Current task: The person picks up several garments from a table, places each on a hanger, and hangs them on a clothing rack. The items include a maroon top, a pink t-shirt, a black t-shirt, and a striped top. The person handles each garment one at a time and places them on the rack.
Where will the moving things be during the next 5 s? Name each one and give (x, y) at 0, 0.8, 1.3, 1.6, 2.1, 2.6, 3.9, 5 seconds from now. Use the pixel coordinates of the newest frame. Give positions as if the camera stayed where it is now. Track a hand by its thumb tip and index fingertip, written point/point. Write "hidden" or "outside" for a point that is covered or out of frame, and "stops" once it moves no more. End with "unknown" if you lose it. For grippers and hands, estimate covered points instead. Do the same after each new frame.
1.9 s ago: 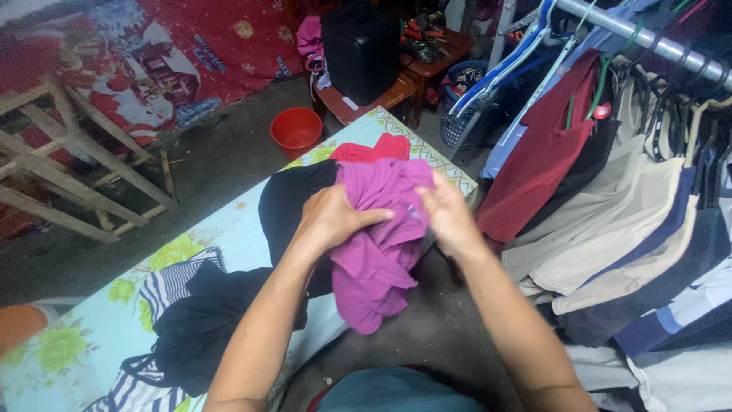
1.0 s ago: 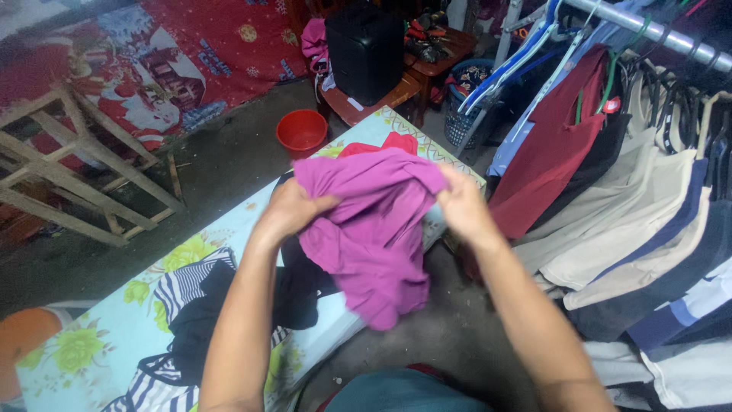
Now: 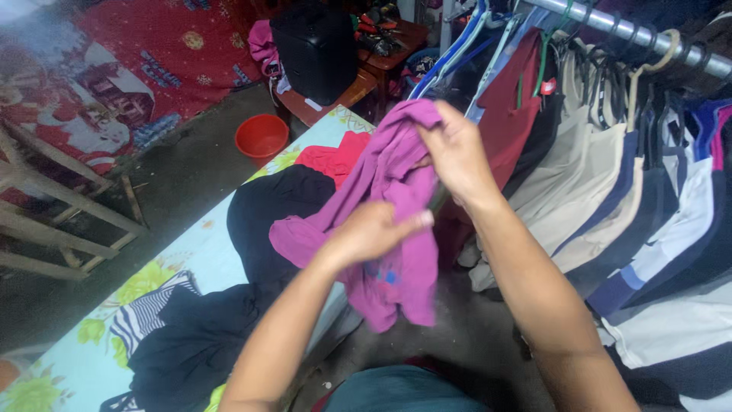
pink t-shirt: (383, 206) (395, 190) (446, 191) (517, 191) (482, 243) (446, 231) (451, 185) (449, 192)
left hand: (422, 225)/(389, 239) (337, 120)/(345, 114) (467, 213)/(448, 164) (439, 249)/(424, 242) (484, 195)/(485, 164) (472, 200)/(487, 166) (369, 173)/(370, 151) (463, 133)/(443, 170)
right hand: (414, 120)/(405, 114) (559, 165)/(559, 158) (507, 141)/(499, 125) (619, 49)/(607, 48) (503, 170)/(502, 166) (416, 203)/(408, 196) (582, 141)/(584, 102) (388, 243)/(405, 210)

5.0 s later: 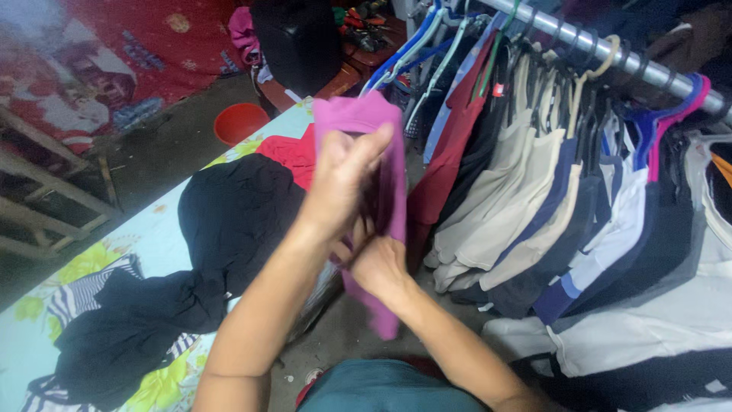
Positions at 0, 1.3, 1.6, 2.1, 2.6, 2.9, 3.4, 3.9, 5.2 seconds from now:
pink t-shirt: (383, 195) (368, 230) (382, 247) (357, 204) (329, 186) (333, 189) (352, 213) (342, 228) (285, 234)
pale blue plastic hanger: (446, 57) (446, 57) (446, 57) (446, 57) (470, 23) (473, 28) (531, 153) (371, 173) (186, 133)
left hand: (380, 136)/(362, 172) (260, 210)/(269, 181) (281, 229)/(288, 206) (280, 153)/(279, 110) (311, 143)/(319, 113) (330, 136)/(342, 102) (350, 156)/(371, 117) (365, 196)/(383, 163) (233, 137)/(210, 145)
right hand: (329, 242)/(352, 211) (490, 172)/(490, 161) (445, 221)/(455, 217) (421, 94)/(434, 92) (447, 68)/(458, 65) (452, 89)/(459, 82) (567, 288)/(560, 250) (410, 245)/(401, 223) (437, 222)/(415, 206)

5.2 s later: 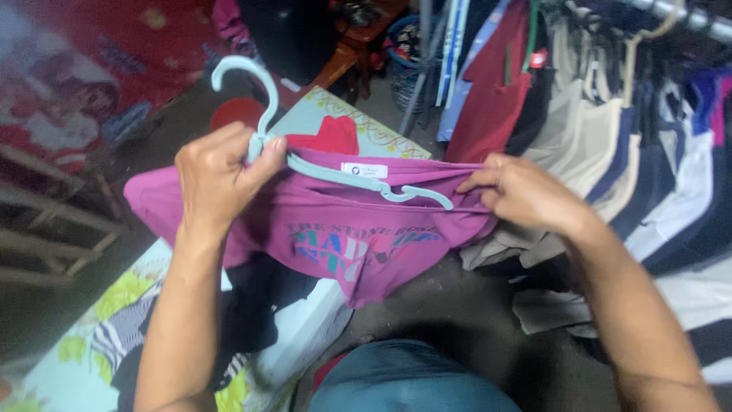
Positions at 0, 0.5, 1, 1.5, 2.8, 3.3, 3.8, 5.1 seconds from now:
pink t-shirt: (343, 235) (399, 227) (422, 220) (431, 229) (457, 193) (492, 96) outside (429, 94)
pale blue plastic hanger: (263, 147) (279, 131) (396, 148) (420, 156) (485, 23) outside outside hidden
black t-shirt with cartoon print: (252, 303) (252, 303) (252, 303) (252, 303) (252, 303) (252, 303) (252, 303) (238, 185)
left hand: (284, 140)/(257, 152) (288, 127)/(278, 147) (387, 152)/(353, 168) (420, 162)/(397, 156) (447, 107)/(450, 91) (466, 63)/(492, 71) (465, 96)/(469, 94) (305, 256)/(294, 246)
right hand: (491, 200)/(464, 187) (538, 196)/(499, 151) (455, 195)/(480, 173) (446, 192)/(456, 169) (485, 112)/(480, 91) (494, 46)/(496, 34) (472, 61)/(502, 30) (307, 210)/(310, 214)

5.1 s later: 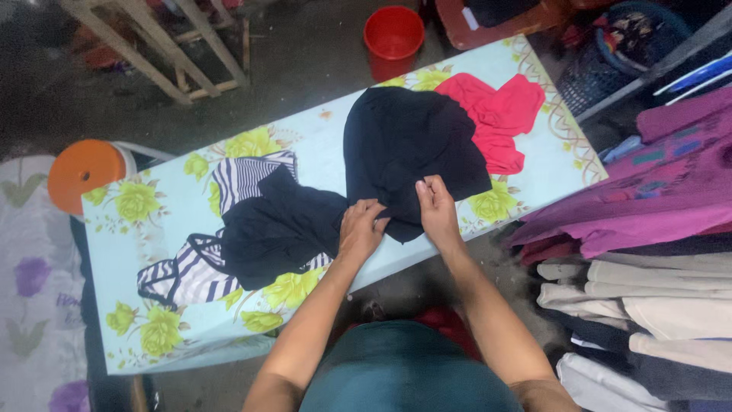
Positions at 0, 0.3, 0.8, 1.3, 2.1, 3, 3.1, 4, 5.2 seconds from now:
black t-shirt with cartoon print: (409, 154) (445, 156) (418, 161) (397, 189) (409, 202) (414, 240) (430, 213) (403, 217) (364, 204)
left hand: (388, 220)/(385, 205) (369, 186)/(366, 169) (291, 108)/(292, 60) (350, 200)/(348, 182) (342, 153)/(333, 129) (393, 176)/(394, 143) (349, 160)/(350, 132) (390, 180)/(359, 106) (336, 155)/(314, 151)
right hand: (420, 183)/(420, 188) (534, 103)/(528, 115) outside (471, 209)/(470, 186) (466, 151)/(464, 138) (430, 181)/(428, 176) (501, 147)/(506, 146) (391, 155)/(382, 135) (443, 155)/(432, 143)

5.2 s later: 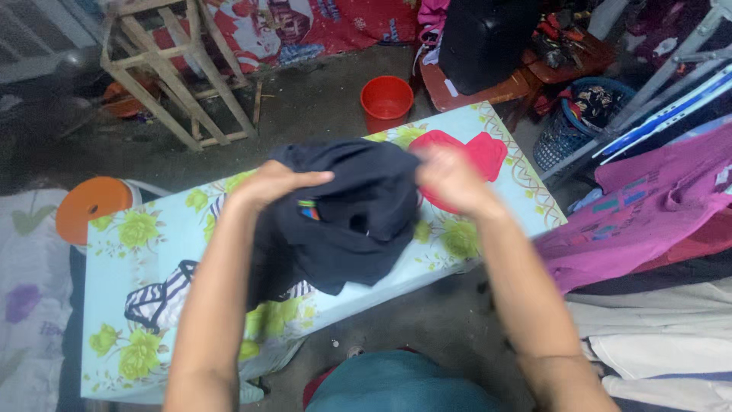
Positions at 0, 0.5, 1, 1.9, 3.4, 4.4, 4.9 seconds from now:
black t-shirt with cartoon print: (349, 212) (395, 181) (379, 210) (397, 188) (309, 166) (353, 213) (358, 208)
left hand: (326, 182)/(307, 183) (400, 223)/(381, 198) (386, 183)/(389, 165) (316, 189)/(321, 178) (158, 52)/(186, 29) (326, 136)/(344, 128) (307, 139)/(318, 136)
right hand: (420, 180)/(410, 171) (444, 113)/(419, 107) (394, 188)/(384, 165) (523, 83)/(495, 82) (359, 187)/(361, 176) (361, 218)/(355, 212) (386, 180)/(367, 174)

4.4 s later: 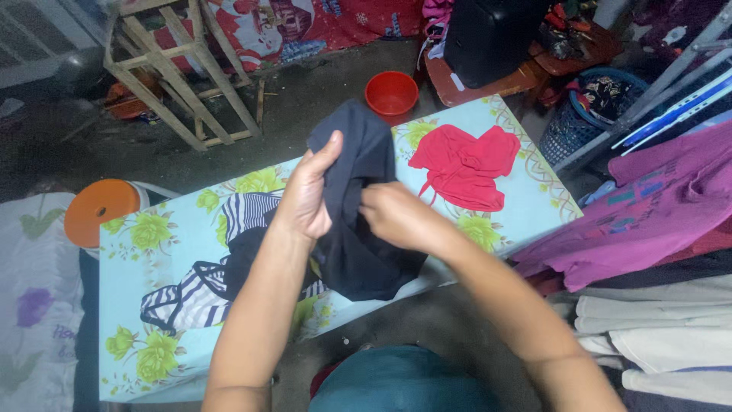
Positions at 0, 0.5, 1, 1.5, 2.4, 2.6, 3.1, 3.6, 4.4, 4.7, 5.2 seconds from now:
black t-shirt with cartoon print: (360, 212) (364, 206) (407, 199) (415, 223) (468, 209) (474, 209) (453, 215) (442, 221) (407, 246) (377, 244) (377, 239)
dark blue plastic hanger: (681, 114) (681, 114) (681, 114) (681, 114) outside outside outside (709, 183) (502, 175) (486, 168) (358, 158)
left hand: (335, 134)/(353, 126) (315, 136)/(325, 133) (310, 127)/(333, 129) (401, 201)/(391, 194) (462, 141)/(469, 130) (468, 144)/(477, 128) (455, 145)/(465, 131) (442, 155)/(464, 128) (475, 184)/(447, 158) (456, 166)/(423, 150) (352, 154)/(321, 151)
right hand: (367, 216)/(361, 210) (392, 178)/(373, 171) (584, 131)/(594, 114) (510, 201)/(495, 180) (638, 118)/(679, 104) (659, 114)/(710, 93) (696, 189)/outside (722, 343)/outside (563, 233)/(562, 209) (414, 244)/(428, 210) (502, 236)/(511, 226)

